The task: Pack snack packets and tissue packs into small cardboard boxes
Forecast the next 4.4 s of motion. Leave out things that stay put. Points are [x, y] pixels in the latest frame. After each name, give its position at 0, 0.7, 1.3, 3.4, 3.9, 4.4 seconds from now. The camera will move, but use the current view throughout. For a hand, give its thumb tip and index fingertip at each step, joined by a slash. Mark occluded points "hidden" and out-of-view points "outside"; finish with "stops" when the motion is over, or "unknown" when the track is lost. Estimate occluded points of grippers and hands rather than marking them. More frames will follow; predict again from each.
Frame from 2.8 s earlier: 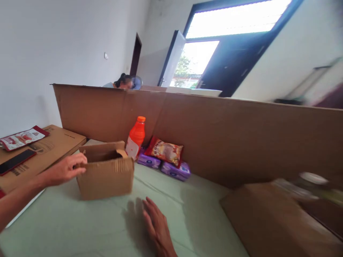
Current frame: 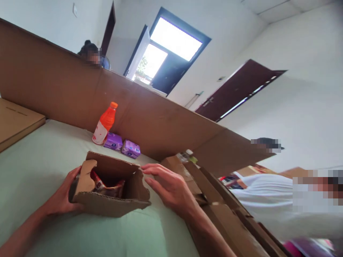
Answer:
small brown cardboard box: [111, 187] [106, 188] [105, 190] [210, 244] stops
left hand: [86, 206]/[82, 167] [89, 186]/[83, 166] [86, 187]/[94, 179] outside/[103, 230] [118, 246]/[120, 219] [144, 246]/[147, 223]
right hand: [146, 179]/[139, 175] [141, 198]/[141, 176] [122, 215]/[120, 182] unknown

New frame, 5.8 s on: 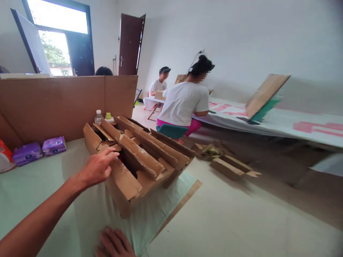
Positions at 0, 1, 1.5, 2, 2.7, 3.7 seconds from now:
small brown cardboard box: [124, 178] [78, 215] [95, 214] [99, 213] [55, 242] [56, 244]
red snack packet with clear window: hidden [75, 212] [82, 210] [84, 212] [40, 251] [43, 248]
left hand: [104, 167]/[118, 157] outside/[30, 238] [62, 255]/[65, 188] [64, 249]/[62, 193] outside/[7, 235] outside/[18, 228]

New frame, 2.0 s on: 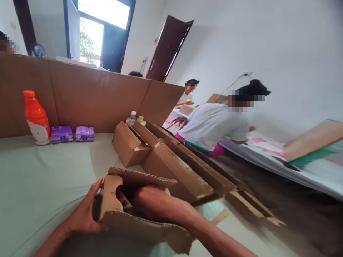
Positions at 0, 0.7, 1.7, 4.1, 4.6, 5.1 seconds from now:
small brown cardboard box: [139, 207] [99, 222] [96, 227] hidden hidden hidden
red snack packet with clear window: [125, 201] [97, 224] [91, 220] [67, 123] stops
left hand: [108, 229]/[100, 177] [60, 256]/[54, 199] outside/[63, 196] unknown
right hand: [140, 204]/[141, 214] [127, 217]/[121, 214] [110, 221]/[112, 219] unknown

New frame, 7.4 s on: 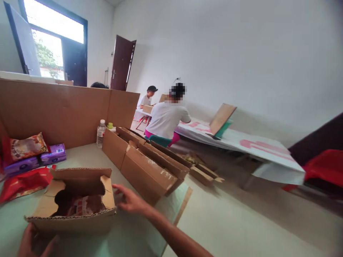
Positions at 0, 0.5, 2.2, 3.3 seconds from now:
small brown cardboard box: [75, 202] [97, 160] stops
red snack packet with clear window: [26, 184] [26, 184] [26, 184] outside
right hand: [117, 202]/[110, 186] [113, 190]/[111, 170] unknown

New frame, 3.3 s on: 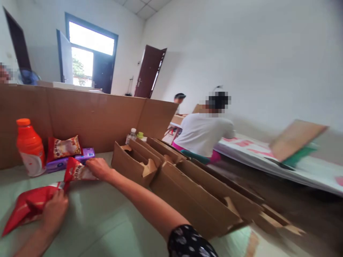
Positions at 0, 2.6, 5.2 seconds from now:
red snack packet with clear window: [31, 205] [43, 192] [43, 192]
left hand: [60, 199]/[64, 202] [99, 204]/[96, 199] [97, 202]/[93, 200]

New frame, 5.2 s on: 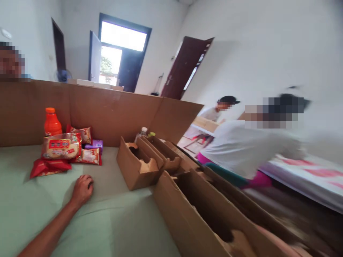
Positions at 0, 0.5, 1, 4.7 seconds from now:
white and beige snack pouch: hidden [219, 173] [132, 151] [69, 174]
left hand: [94, 183]/[92, 181] [91, 178]/[92, 179] [98, 191]/[97, 186] [81, 187]/[83, 185]

